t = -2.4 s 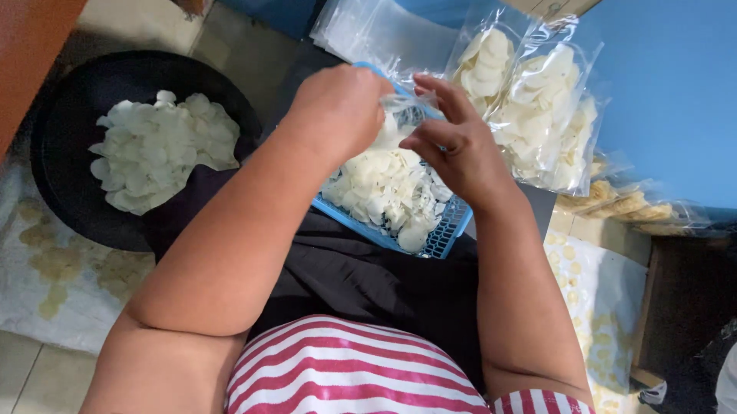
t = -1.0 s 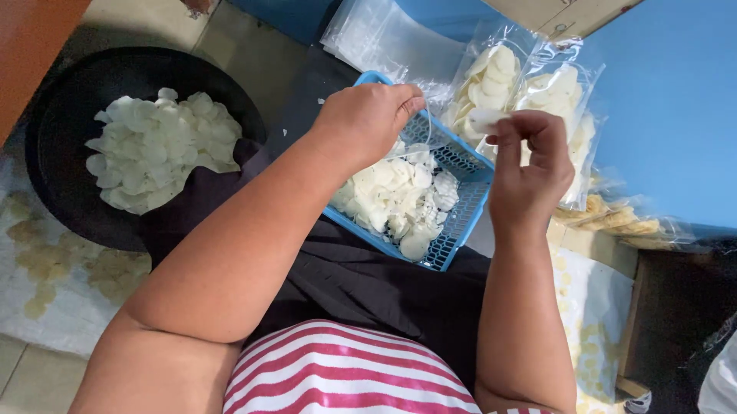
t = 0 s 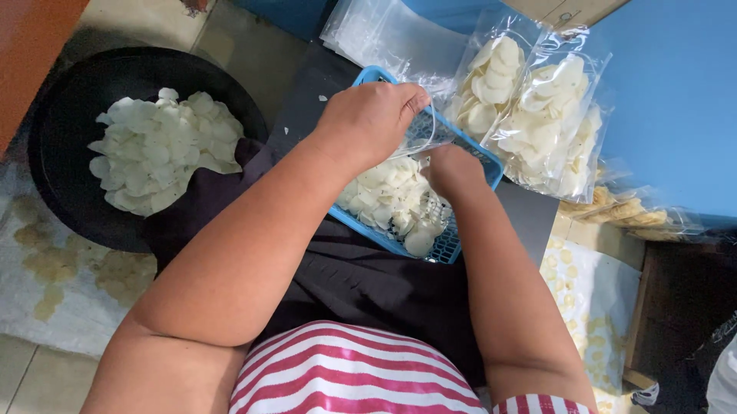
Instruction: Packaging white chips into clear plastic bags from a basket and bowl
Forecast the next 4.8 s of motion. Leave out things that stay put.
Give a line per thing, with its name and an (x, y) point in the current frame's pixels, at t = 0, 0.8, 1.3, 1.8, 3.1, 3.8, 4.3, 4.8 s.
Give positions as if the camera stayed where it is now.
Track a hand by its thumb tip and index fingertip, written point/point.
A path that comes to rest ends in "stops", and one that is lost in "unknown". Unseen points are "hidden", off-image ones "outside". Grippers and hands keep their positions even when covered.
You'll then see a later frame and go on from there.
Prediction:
white chip: hidden (461, 116) (427, 117) hidden hidden hidden hidden hidden
white chip: hidden hidden hidden hidden hidden hidden (498, 93) (424, 115)
left hand: (422, 97)/(417, 102) (416, 95)/(414, 97) (416, 91)/(413, 87) (424, 96)/(419, 98) (417, 94)/(415, 97) (419, 94)/(415, 91) (417, 91)/(412, 93) (420, 83)/(409, 107)
right hand: (428, 175)/(427, 159) (483, 122)/(483, 106) (446, 130)/(444, 126) (438, 127)/(435, 124) (436, 146)/(442, 139) (439, 166)/(436, 155) (509, 101)/(520, 101) (445, 115)/(446, 119)

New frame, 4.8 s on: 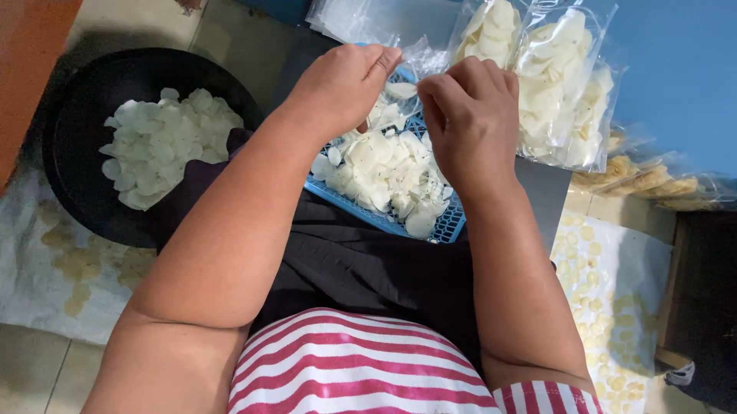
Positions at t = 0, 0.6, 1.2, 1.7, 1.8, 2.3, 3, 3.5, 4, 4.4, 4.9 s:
clear plastic bag: (389, 106) (401, 106) (396, 108) (395, 108) (393, 108) (393, 105) (394, 103) (393, 105) (391, 105) (395, 99) (417, 109)
white chip: hidden hidden hidden hidden hidden hidden hidden hidden (402, 132) (469, 70) hidden
left hand: (395, 57)/(390, 84) (405, 66)/(402, 76) (397, 66)/(392, 70) (393, 66)/(391, 63) (392, 65)/(389, 70) (396, 65)/(391, 74) (395, 61)/(391, 73) (392, 66)/(391, 65) (391, 65)/(387, 68) (398, 64)/(394, 74) (417, 68)/(410, 71)
right hand: (423, 88)/(423, 91) (428, 78)/(430, 73) (405, 151)/(409, 128) (433, 134)/(432, 129) (436, 127)/(435, 132) (457, 91)/(446, 82) (448, 106)/(442, 98) (367, 173)/(363, 150) (415, 143)/(418, 140) (482, 77)/(488, 72) (450, 101)/(441, 80)

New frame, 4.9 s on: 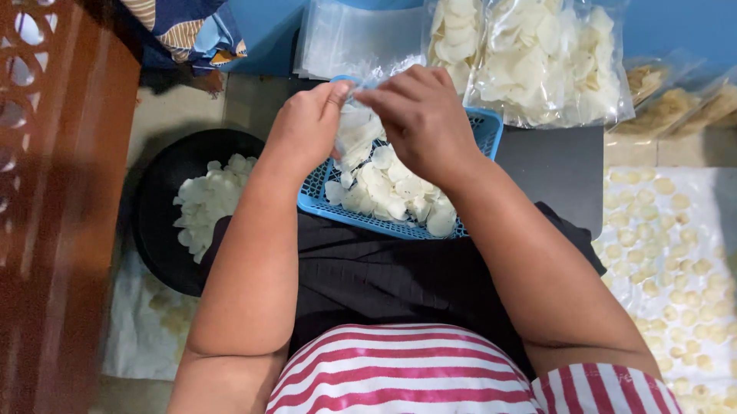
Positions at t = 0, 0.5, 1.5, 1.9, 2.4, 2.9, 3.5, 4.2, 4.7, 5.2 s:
clear plastic bag: (358, 124) (350, 124) (349, 121) (350, 134) (354, 121) (350, 127) (342, 123) (352, 122) (343, 121) (346, 126)
white chip: hidden hidden hidden hidden hidden (380, 123) (401, 79) hidden hidden hidden
left hand: (346, 89)/(352, 91) (332, 85)/(340, 89) (336, 82)/(336, 101) (327, 82)/(332, 89) (339, 88)/(337, 102) (338, 86)/(344, 92) (327, 83)/(338, 80) (335, 76)/(340, 86) (325, 95)/(336, 97) (331, 100)/(334, 101)
right hand: (379, 109)/(357, 95) (419, 125)/(416, 131) (414, 61)/(414, 56) (358, 107)/(353, 104) (415, 119)/(412, 121) (395, 150)/(395, 145) (416, 72)/(418, 71) (376, 97)/(355, 74) (400, 131)/(403, 130) (388, 157)/(382, 158)

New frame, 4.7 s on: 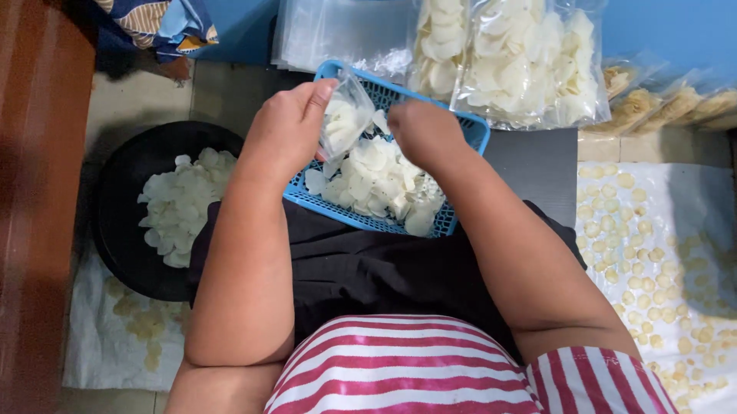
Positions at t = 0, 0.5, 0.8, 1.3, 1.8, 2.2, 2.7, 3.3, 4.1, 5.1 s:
left hand: (327, 90)/(335, 93) (333, 95)/(334, 96) (327, 89)/(331, 89) (326, 83)/(333, 96) (337, 88)/(346, 90) (336, 85)/(340, 92) (326, 85)/(335, 84) (325, 89)/(334, 88) (343, 82)/(349, 85) (328, 88)/(337, 85)
right hand: (396, 129)/(398, 129) (380, 155)/(374, 155) (391, 127)/(382, 128) (374, 80)/(374, 82) (362, 102)/(344, 93) (364, 95)/(349, 74) (392, 169)/(396, 147) (418, 91)/(420, 94) (365, 102)/(353, 97) (375, 150)/(373, 147)

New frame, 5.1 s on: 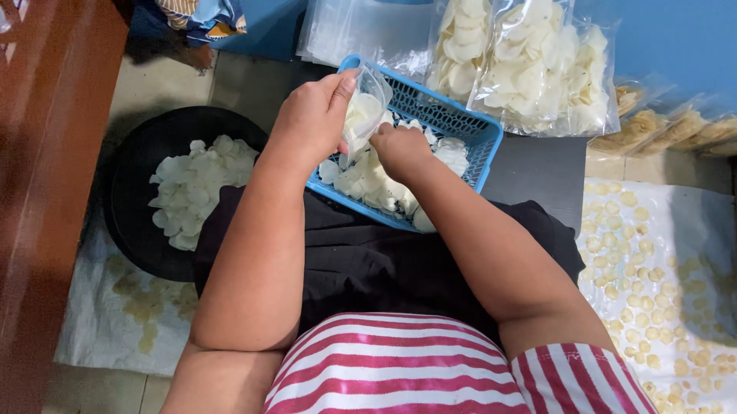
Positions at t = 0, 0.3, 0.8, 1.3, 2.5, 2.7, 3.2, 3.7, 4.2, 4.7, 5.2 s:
clear plastic bag: (364, 112) (363, 110) (366, 108) (371, 111) (372, 111) (371, 99) (374, 108) (390, 116) (378, 107) (344, 86) (347, 88)
white chip: hidden hidden (413, 58) (371, 104) hidden hidden hidden hidden hidden hidden hidden
left hand: (351, 82)/(357, 81) (349, 85)/(357, 84) (354, 82)/(360, 81) (359, 78)/(364, 82) (360, 71)/(363, 92) (351, 70)/(361, 77) (386, 92)/(381, 64) (404, 168)/(398, 48) (400, 132)/(384, 71) (362, 84)/(320, 28) (369, 95)/(331, 30)
right hand: (385, 149)/(383, 146) (386, 151)/(376, 144) (426, 69)/(431, 46) (382, 91)/(381, 94) (381, 95)/(378, 69) (358, 130)/(362, 117) (387, 120)/(397, 114) (420, 133)/(454, 138) (392, 106)/(412, 103) (405, 143)/(403, 143) (414, 141)/(412, 142)

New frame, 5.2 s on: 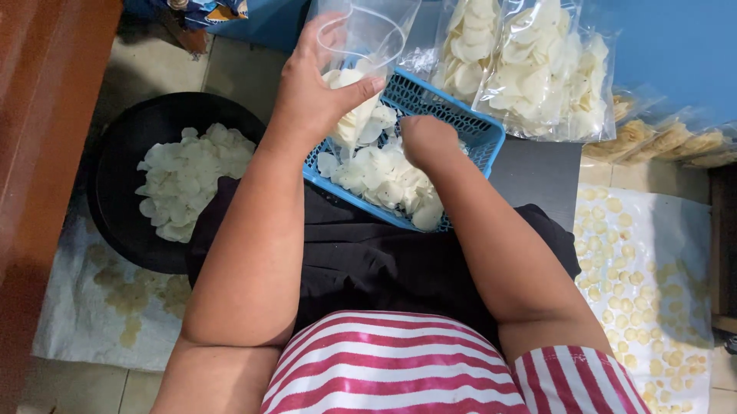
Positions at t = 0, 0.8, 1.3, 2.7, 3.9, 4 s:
clear plastic bag: (357, 80) (391, 94) (365, 79) (404, 94) (407, 96) (411, 103)
left hand: (378, 90)/(346, 20) (392, 132)/(388, 54) (381, 89)/(354, 24) (404, 127)/(398, 49) (423, 130)/(401, 44) (415, 127)/(386, 34)
right hand: (414, 139)/(412, 140) (443, 82)/(440, 76) (464, 64)/(450, 62) (485, 43)/(485, 39) (440, 83)/(432, 88) (467, 77)/(455, 81)

